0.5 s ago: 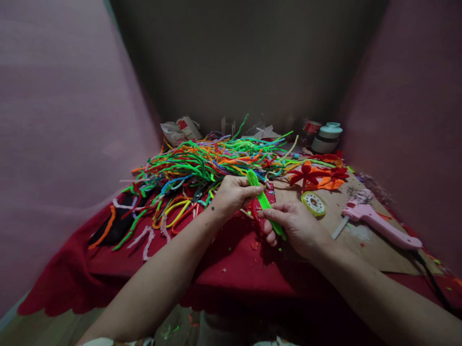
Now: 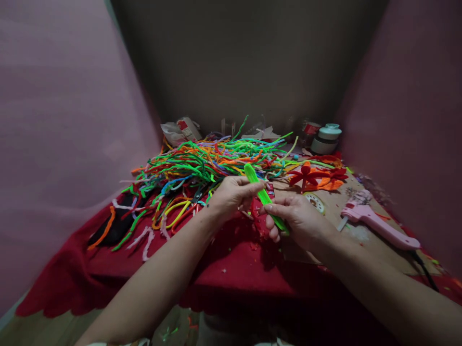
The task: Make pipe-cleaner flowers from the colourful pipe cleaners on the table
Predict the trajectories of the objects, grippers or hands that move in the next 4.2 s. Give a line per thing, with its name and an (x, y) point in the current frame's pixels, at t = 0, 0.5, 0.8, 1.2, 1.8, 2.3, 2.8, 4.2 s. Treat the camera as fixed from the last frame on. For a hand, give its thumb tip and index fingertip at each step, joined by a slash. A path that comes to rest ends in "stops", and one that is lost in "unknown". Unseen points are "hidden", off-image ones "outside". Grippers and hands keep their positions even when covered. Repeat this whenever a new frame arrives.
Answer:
green pipe-cleaner leaf: (263, 195) (253, 186) (254, 185) (266, 196) (267, 192) (267, 189) (265, 187) (219, 201)
left hand: (267, 186)/(262, 193) (264, 183)/(257, 190) (260, 179)/(253, 186) (267, 199)/(271, 199) (266, 205)/(266, 209) (255, 189)/(258, 193) (257, 191)/(259, 193) (259, 199)/(261, 205)
right hand: (263, 207)/(264, 212) (260, 203)/(259, 205) (263, 202)/(263, 207) (267, 206)/(270, 210) (270, 211)/(275, 216) (272, 202)/(271, 197) (269, 194)/(271, 202) (275, 198)/(273, 206)

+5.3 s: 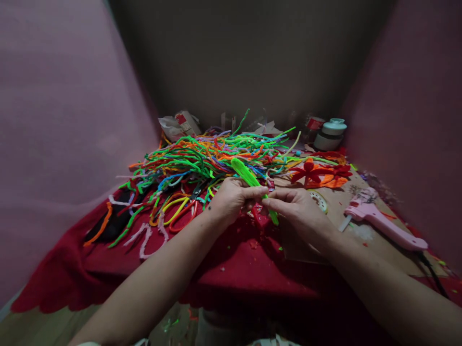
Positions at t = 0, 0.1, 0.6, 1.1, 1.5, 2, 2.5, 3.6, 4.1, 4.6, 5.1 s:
green pipe-cleaner leaf: (254, 185) (256, 187) (259, 192) (270, 179) (266, 176) (261, 154) (286, 168) (283, 159) (297, 160) (285, 159) (294, 168)
red pipe-cleaner flower with stem: (308, 173) (308, 173) (308, 173) (308, 173) (308, 173) (308, 173) (307, 172) (295, 164) (301, 170) stops
yellow-green tape roll: (317, 202) (317, 202) (317, 202) (317, 202) (317, 202) (313, 201) (309, 201) (282, 205) (279, 205) (284, 209) (285, 208)
left hand: (271, 189)/(262, 197) (275, 194)/(265, 201) (262, 177)/(258, 181) (262, 174)/(259, 177) (278, 187)/(271, 192) (278, 175)/(271, 181) (289, 195)/(291, 195) (283, 184)/(283, 189) (284, 183)/(280, 189) (283, 187)/(286, 196) (285, 187)/(280, 201)
right hand: (263, 202)/(263, 211) (260, 205)/(266, 218) (259, 207)/(266, 218) (266, 194)/(266, 205) (269, 195)/(266, 208) (291, 185)/(284, 184) (301, 184)/(301, 192) (284, 180)/(287, 176) (288, 183)/(290, 173) stops

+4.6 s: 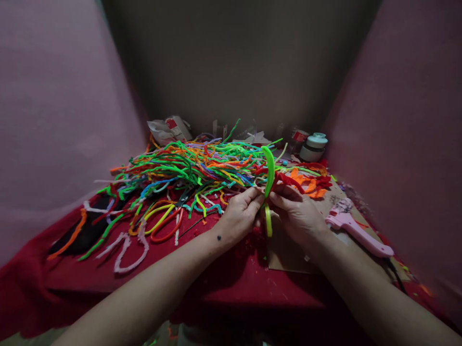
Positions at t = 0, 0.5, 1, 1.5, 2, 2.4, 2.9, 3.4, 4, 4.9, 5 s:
green pipe-cleaner leaf: (271, 171) (278, 180) (270, 175) (280, 170) (273, 173) (275, 172) (270, 173) (270, 167) (263, 165) (271, 165) (271, 165)
red pipe-cleaner flower with stem: (282, 180) (283, 182) (280, 184) (286, 182) (283, 184) (282, 179) (279, 179) (277, 176) (272, 173) (281, 175) (281, 176)
yellow-green tape roll: (268, 220) (268, 219) (271, 221) (271, 214) (270, 223) (270, 222) (269, 220) (264, 213) (268, 205) (287, 204) (287, 204)
left hand: (268, 198)/(271, 206) (269, 198)/(265, 212) (267, 199)/(263, 208) (266, 198)/(264, 202) (271, 199)/(269, 206) (268, 198)/(261, 202) (270, 198)/(265, 205) (267, 196)/(263, 199) (263, 194)/(258, 200) (268, 196)/(263, 200) (269, 196)/(264, 201)
right hand: (271, 195)/(273, 187) (271, 195)/(272, 184) (268, 201)/(268, 192) (273, 195)/(270, 187) (271, 198)/(269, 188) (269, 198)/(267, 190) (269, 197)/(265, 191) (251, 220)/(254, 195) (269, 211)/(259, 195) (273, 196)/(269, 196) (272, 196)/(269, 195)

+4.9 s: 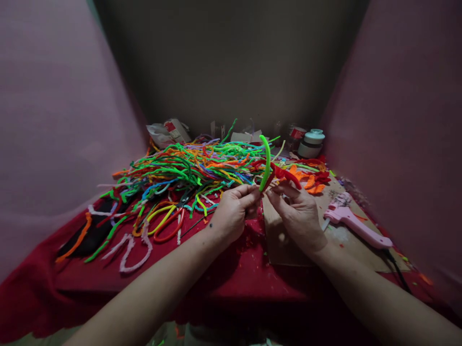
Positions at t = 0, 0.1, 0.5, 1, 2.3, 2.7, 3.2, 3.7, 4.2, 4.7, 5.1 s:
green pipe-cleaner leaf: (267, 162) (267, 162) (264, 170) (268, 173) (280, 166) (295, 164) (297, 174) (302, 173) (287, 170) (280, 165) (276, 162)
red pipe-cleaner flower with stem: (277, 172) (277, 173) (278, 171) (279, 171) (282, 173) (286, 177) (285, 168) (285, 172) (291, 176) (285, 176) (285, 172)
yellow-green tape roll: (284, 200) (285, 200) hidden hidden (286, 215) (285, 214) (284, 214) hidden hidden hidden hidden
left hand: (265, 192)/(260, 197) (266, 193)/(262, 197) (268, 196)/(262, 198) (270, 196)/(269, 204) (271, 198)/(264, 214) (272, 202)/(269, 218) (271, 197)/(272, 213) (266, 192)/(266, 207) (271, 201)/(267, 211) (260, 197)/(263, 211) (266, 193)/(264, 205)
right hand: (271, 193)/(266, 192) (270, 193)/(266, 192) (271, 194)/(267, 192) (269, 193)/(267, 197) (270, 198)/(266, 192) (273, 204)/(271, 198) (270, 198)/(268, 190) (267, 195)/(265, 189) (270, 195)/(270, 185) (263, 201)/(262, 190) (268, 192)/(267, 190)

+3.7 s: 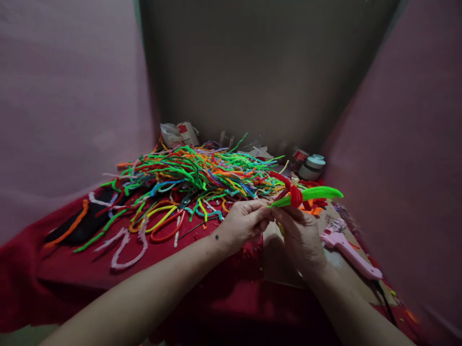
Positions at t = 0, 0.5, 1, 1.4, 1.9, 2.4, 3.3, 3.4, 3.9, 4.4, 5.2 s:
green pipe-cleaner leaf: (309, 194) (294, 189) (288, 184) (285, 180) (276, 173) (271, 174) (275, 188) (275, 188) (278, 191) (292, 184) (287, 187)
red pipe-cleaner flower with stem: (292, 191) (297, 195) (292, 195) (292, 191) (287, 172) (277, 176) (280, 179) (279, 179) (281, 181) (280, 177) (283, 187)
left hand: (273, 207)/(271, 221) (276, 216)/(270, 226) (265, 211)/(266, 224) (272, 208)/(268, 219) (275, 204)/(274, 212) (262, 196)/(259, 209) (264, 203)/(265, 208) (264, 202)/(265, 210) (262, 200)/(269, 202) (266, 197)/(263, 204) (261, 203)/(268, 209)
right hand: (272, 210)/(271, 204) (275, 210)/(276, 200) (268, 215)/(268, 205) (274, 207)/(273, 205) (276, 197)/(271, 200) (260, 195)/(259, 194) (268, 198)/(266, 199) (268, 198)/(265, 197) (265, 199)/(263, 192) (269, 199)/(264, 197) (269, 204)/(268, 200)

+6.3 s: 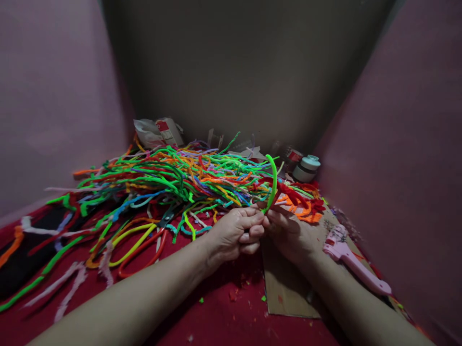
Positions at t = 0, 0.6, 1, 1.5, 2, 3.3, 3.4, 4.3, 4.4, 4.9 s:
green pipe-cleaner leaf: (274, 184) (278, 183) (269, 179) (271, 183) (276, 190) (282, 202) (281, 202) (301, 195) (302, 193) (290, 189)
red pipe-cleaner flower with stem: (282, 190) (284, 200) (281, 191) (282, 191) (285, 191) (283, 190) (283, 191) (289, 192) (287, 190) (291, 197)
left hand: (267, 215)/(266, 224) (259, 216)/(263, 227) (269, 209)/(264, 225) (267, 217)/(265, 224) (267, 219)/(268, 218) (268, 218)/(269, 225) (270, 216)/(273, 217) (270, 212)/(263, 223) (270, 214)/(265, 222) (268, 216)/(269, 223)

